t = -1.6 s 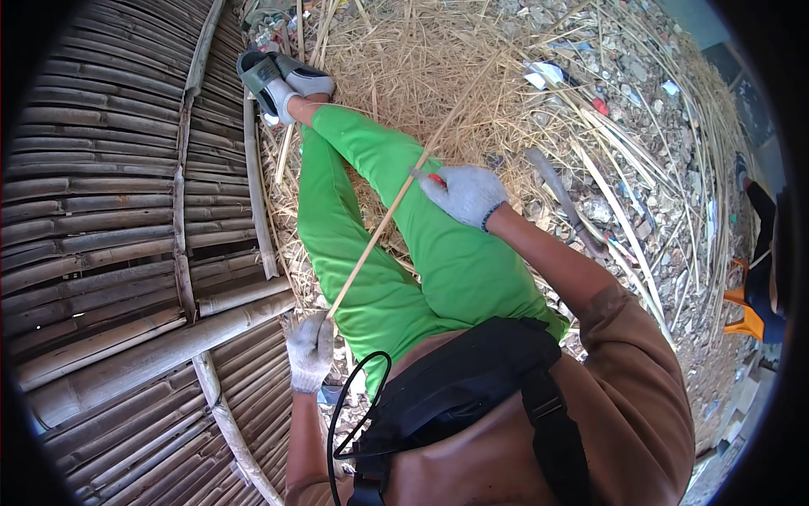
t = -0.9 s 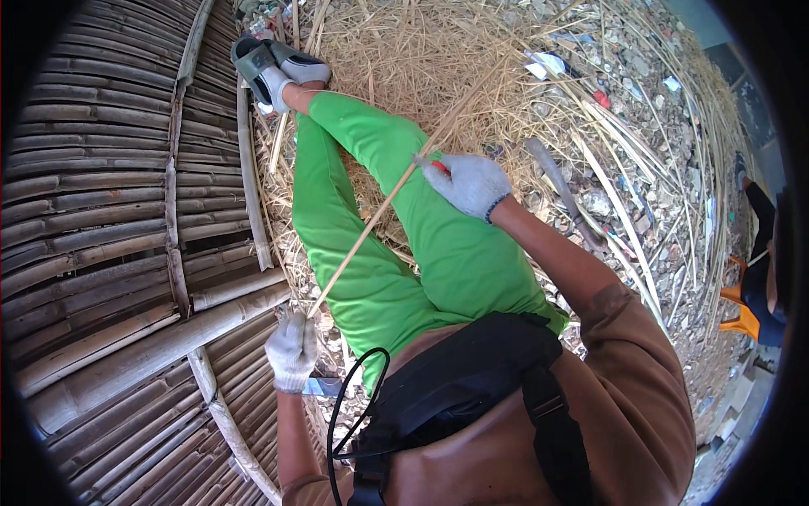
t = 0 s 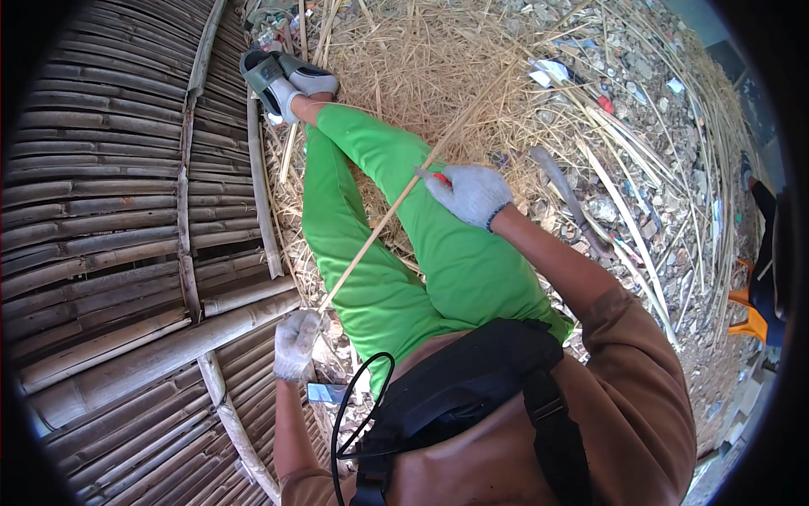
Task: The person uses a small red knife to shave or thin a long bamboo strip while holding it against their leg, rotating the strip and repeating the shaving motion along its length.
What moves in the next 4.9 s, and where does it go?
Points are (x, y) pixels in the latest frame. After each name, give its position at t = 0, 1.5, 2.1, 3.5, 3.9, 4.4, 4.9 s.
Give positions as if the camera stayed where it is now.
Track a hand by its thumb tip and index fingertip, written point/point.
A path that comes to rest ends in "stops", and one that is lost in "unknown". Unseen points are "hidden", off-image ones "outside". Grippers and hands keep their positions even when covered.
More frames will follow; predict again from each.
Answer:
long thin bamboo strip: (404, 194) (426, 167) (404, 192) (397, 202) (414, 183) (402, 195) (420, 175)
left hand: (313, 316)/(317, 324) (336, 276)/(334, 284) (310, 324)/(307, 319) (302, 334)/(303, 331) (314, 309)/(312, 303) (308, 313)/(308, 308) (320, 301)/(318, 296)

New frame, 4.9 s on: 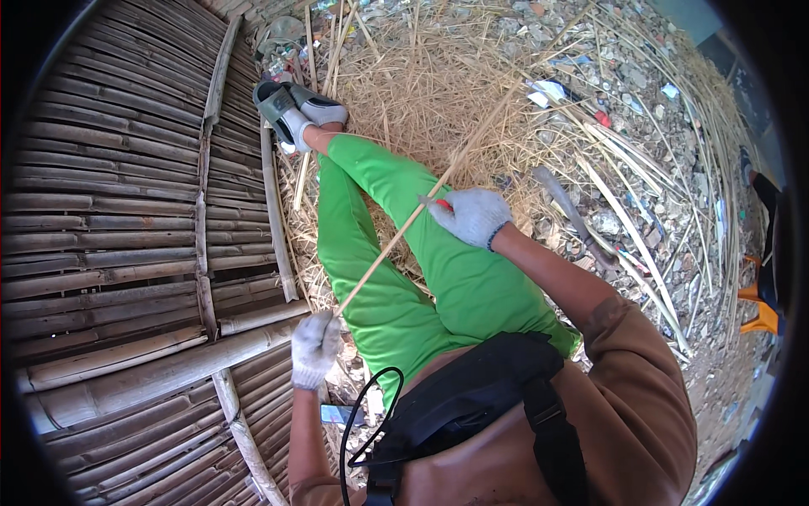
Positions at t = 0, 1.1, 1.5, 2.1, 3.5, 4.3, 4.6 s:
long thin bamboo strip: (426, 201) (429, 193) (408, 226) (430, 194) (414, 211) (465, 179) (479, 160)
small red knife: (440, 202) (436, 205) (441, 204) (439, 203) (440, 201) (493, 164) (511, 128)
left hand: (334, 322)/(332, 318) (342, 311)/(340, 306) (312, 357)/(308, 350) (332, 321)/(330, 311) (317, 327)/(314, 319) (371, 317)/(367, 311) (385, 326)/(380, 317)
right hand: (428, 207)/(456, 220) (425, 208)/(456, 220) (430, 205)/(462, 220) (426, 207)/(456, 221) (427, 203)/(459, 219) (469, 161)/(483, 171) (490, 131)/(492, 144)

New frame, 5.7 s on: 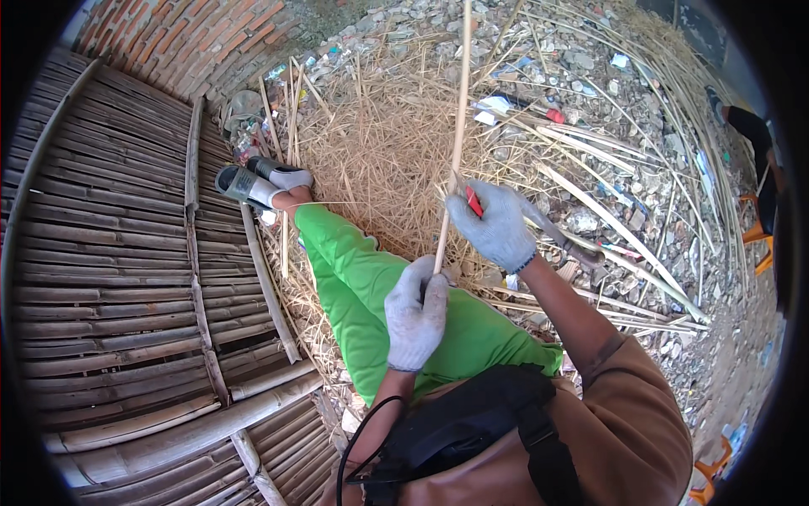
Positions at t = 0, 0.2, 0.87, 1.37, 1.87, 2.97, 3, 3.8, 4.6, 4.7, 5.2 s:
long thin bamboo strip: (456, 158) (460, 165) (437, 209) (433, 231) (425, 238) (432, 216) (434, 213) (457, 182) (426, 195) stops
small red knife: (471, 199) (470, 207) (462, 232) (534, 135) (452, 214) (458, 144) (461, 142) (490, 99) (456, 192) (443, 244) (453, 166)
left hand: (437, 277)/(434, 262) (436, 281)/(431, 266) (430, 275)/(435, 269) (430, 302)/(434, 297) (418, 297)/(426, 285) (400, 284)/(430, 275) (406, 284)/(436, 274) (427, 320)/(431, 303) (412, 327)/(424, 314) stops
right hand: (446, 201)/(472, 214) (449, 207)/(475, 218) (456, 239)/(475, 236) (512, 148)/(529, 158) (438, 225)/(445, 207) (418, 166)/(429, 163) (418, 165)/(432, 170) (462, 100)/(479, 104) (445, 215)/(474, 213) (439, 242)/(470, 238) (436, 193)/(475, 198)

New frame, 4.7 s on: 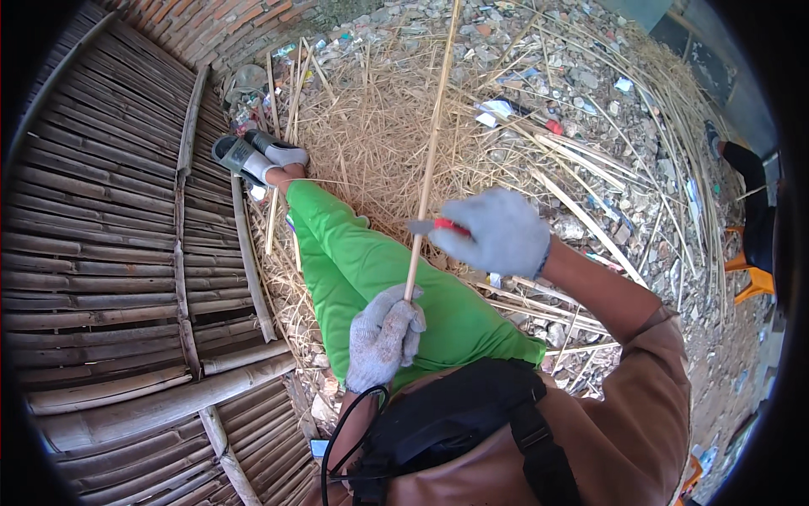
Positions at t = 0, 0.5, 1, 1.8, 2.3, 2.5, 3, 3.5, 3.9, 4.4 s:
long thin bamboo strip: (429, 175) (426, 174) (427, 173) (440, 187) stops
small red knife: (442, 224) (461, 151) (439, 210) (468, 156) (451, 210) (471, 166) (470, 168) (454, 211) (473, 163) (458, 198)
left hand: (404, 303)/(416, 293) (404, 306)/(413, 296) (405, 307)/(415, 299) (414, 306)/(422, 299) (411, 307)/(423, 302) (412, 308)/(423, 303) (414, 308)/(425, 304) (412, 309)/(426, 306) (417, 308)/(428, 308) (417, 305)/(432, 309)
right hand: (441, 220)/(468, 221) (443, 173)/(477, 184) (438, 207)/(467, 207) (455, 175)/(482, 182) (450, 199)/(479, 209) (451, 185)/(485, 199) (452, 182)/(487, 198) (449, 206)/(481, 212) (459, 184)/(486, 195) (450, 197)/(485, 209)

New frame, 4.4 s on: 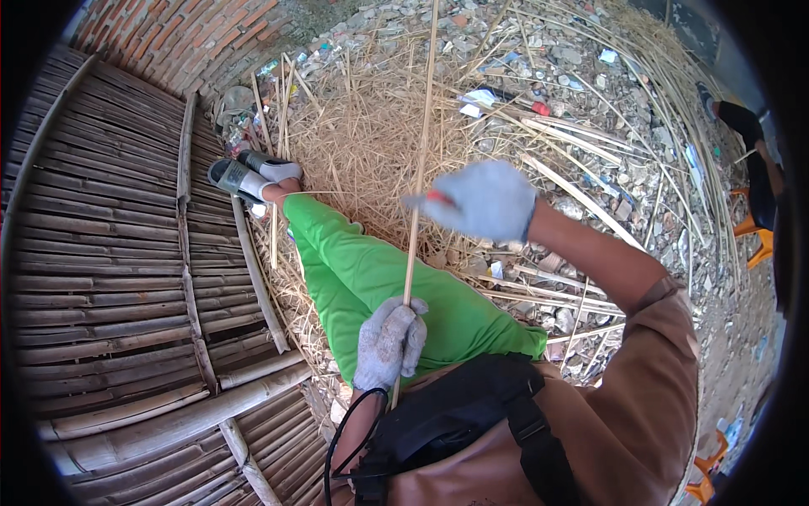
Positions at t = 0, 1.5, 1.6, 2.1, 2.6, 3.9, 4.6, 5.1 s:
long thin bamboo strip: (418, 187) (421, 199) (419, 195) (418, 199) (413, 200) (418, 204) (413, 207) (406, 213)
small red knife: (434, 196) (443, 175) (432, 210) (436, 194) (436, 192) (442, 178) (430, 229) (427, 222)
right hand: (423, 197)/(464, 203) (431, 193)/(465, 201) (427, 209)/(461, 213) (426, 205)/(462, 210) (418, 209)/(458, 209) (428, 190)/(466, 196) (420, 236)/(463, 236) (415, 243)/(457, 234)

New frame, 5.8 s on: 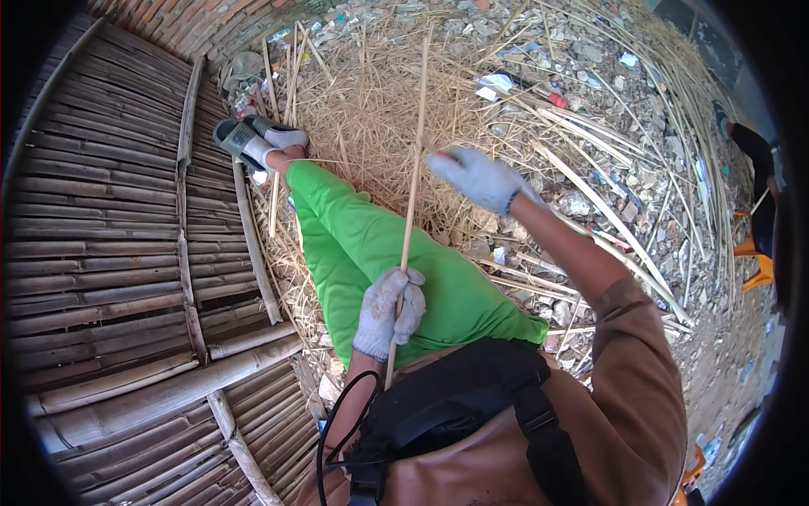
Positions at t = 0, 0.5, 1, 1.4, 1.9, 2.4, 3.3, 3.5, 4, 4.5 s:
long thin bamboo strip: (412, 200) (379, 225) (373, 228) (371, 264) (376, 220) (366, 269) (368, 244) (361, 274) (374, 209) (365, 254)
small red knife: (444, 154) (393, 178) (391, 221) stops
left hand: (398, 271)/(420, 281) (376, 300)/(386, 305) (369, 296)/(379, 304) (360, 349)/(370, 358) (371, 272)/(380, 285) (354, 354)/(363, 366) (350, 329)/(356, 337) (339, 373)/(342, 374) (357, 281)/(363, 284) (342, 346)/(348, 346)
right hand: (423, 167)/(443, 180) (389, 188)/(410, 188) (380, 229)/(410, 227) stops

